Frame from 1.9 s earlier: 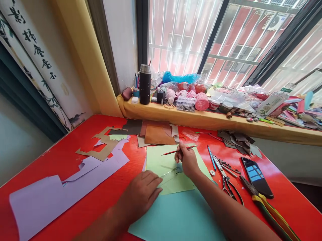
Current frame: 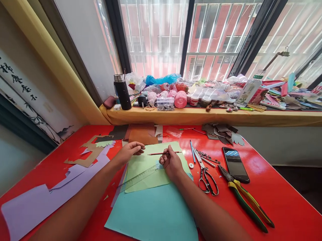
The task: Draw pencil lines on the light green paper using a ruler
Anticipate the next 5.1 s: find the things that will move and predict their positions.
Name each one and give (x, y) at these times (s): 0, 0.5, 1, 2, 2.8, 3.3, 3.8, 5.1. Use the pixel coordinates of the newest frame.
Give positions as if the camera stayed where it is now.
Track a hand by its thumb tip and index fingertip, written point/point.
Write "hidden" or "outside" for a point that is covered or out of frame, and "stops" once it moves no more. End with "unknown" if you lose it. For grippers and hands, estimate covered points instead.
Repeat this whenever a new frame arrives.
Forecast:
red pencil: (165, 153) (162, 154) (161, 154) (160, 154) (159, 154) (160, 154) (160, 154) (158, 157)
clear plastic ruler: (140, 177) (140, 177) (139, 177) (138, 177) (136, 176) (135, 180) (137, 186) (142, 205)
left hand: (145, 148)/(146, 144) (130, 169)/(134, 169) (129, 184)/(138, 181) (130, 182)/(130, 180) (125, 184)/(121, 184) (122, 182)/(118, 185) (122, 186)/(123, 188) (131, 181)/(139, 182)
right hand: (169, 142)/(165, 152) (165, 143)/(163, 153) (163, 143)/(162, 153) (162, 144)/(161, 153) (162, 144)/(161, 153) (162, 144)/(161, 152) (162, 144)/(161, 153) (157, 148)/(157, 158)

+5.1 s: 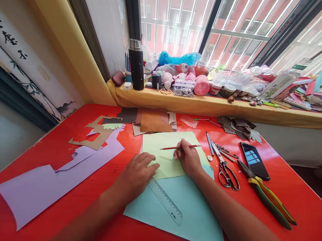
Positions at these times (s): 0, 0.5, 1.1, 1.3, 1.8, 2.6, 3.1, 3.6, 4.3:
red pencil: (181, 147) (178, 149) (181, 150) (179, 151) (179, 152) (188, 162) stops
clear plastic ruler: (162, 195) (160, 194) (158, 188) (158, 187) (162, 187) (164, 184) stops
left hand: (147, 169)/(155, 171) (156, 182)/(159, 173) (159, 178)/(161, 167) (157, 176)/(157, 168) (159, 181)/(162, 172) (160, 180)/(163, 167) stops
right hand: (181, 137)/(178, 148) (179, 140)/(175, 151) (180, 140)/(175, 152) (180, 141)/(174, 153) (181, 140)/(175, 152) (189, 153)/(181, 164) (191, 151)/(184, 165) (189, 152)/(183, 165) (187, 153)/(181, 165)

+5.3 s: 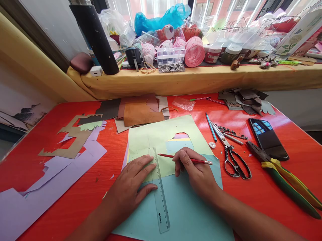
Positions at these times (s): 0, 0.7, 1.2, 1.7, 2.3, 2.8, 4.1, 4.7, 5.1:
red pencil: (184, 159) (183, 159) (181, 158) (181, 159) (181, 161) (185, 166) (187, 169) (177, 164) (177, 164)
clear plastic ruler: (158, 187) (158, 187) (158, 187) (158, 187) (158, 187) (158, 186) (158, 187) (155, 191) (141, 197)
left hand: (154, 183)/(156, 165) (155, 183)/(156, 165) (154, 182)/(156, 165) (154, 182)/(157, 165) (155, 182)/(156, 165) (155, 183)/(156, 165) (155, 183)/(156, 165) (149, 183)/(155, 170) (137, 193)/(142, 177)
right hand: (178, 149)/(174, 164) (176, 150)/(171, 163) (174, 152)/(170, 163) (173, 152)/(171, 164) (173, 153)/(171, 166) (178, 155)/(175, 172) (180, 156)/(179, 178) (171, 161)/(165, 168) (170, 160)/(164, 167)

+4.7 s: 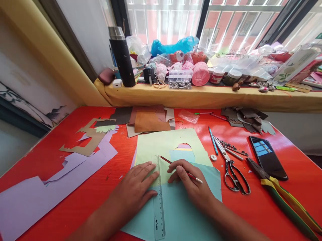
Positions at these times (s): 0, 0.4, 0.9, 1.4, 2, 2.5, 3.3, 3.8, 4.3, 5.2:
clear plastic ruler: (157, 195) (144, 199) (145, 201) (133, 206) stops
left hand: (153, 187)/(159, 175) (141, 194)/(147, 180) (137, 198)/(142, 179) (132, 191)/(137, 181) (130, 192)/(135, 177) stops

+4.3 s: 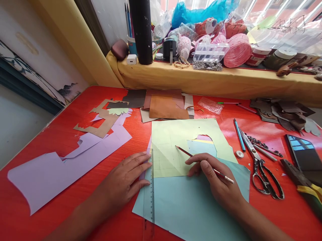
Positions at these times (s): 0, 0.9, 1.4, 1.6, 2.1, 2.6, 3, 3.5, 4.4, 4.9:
red pencil: (204, 164) (204, 164) (206, 163) (207, 163) (183, 174) (173, 168) (176, 169) (178, 168) stops
right hand: (200, 159)/(188, 164) (200, 159)/(188, 164) (204, 157)/(192, 165) (206, 155)/(193, 164) (179, 165)/(168, 176) (173, 159)/(164, 168) (174, 160)/(164, 169) (177, 158)/(169, 169) (174, 158)/(166, 164) (173, 160)/(165, 165)

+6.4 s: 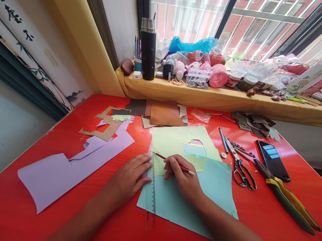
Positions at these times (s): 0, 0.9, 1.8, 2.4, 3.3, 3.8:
red pencil: (174, 163) (176, 167) (179, 172) (178, 166) (186, 159) (195, 156)
clear plastic ruler: (150, 188) (151, 188) (150, 188) (151, 189) (147, 194) (147, 194)
right hand: (170, 156)/(164, 165) (172, 157)/(167, 170) (175, 158)/(171, 176) (173, 157)/(167, 168) (187, 148)/(179, 159) (201, 144)/(189, 153)

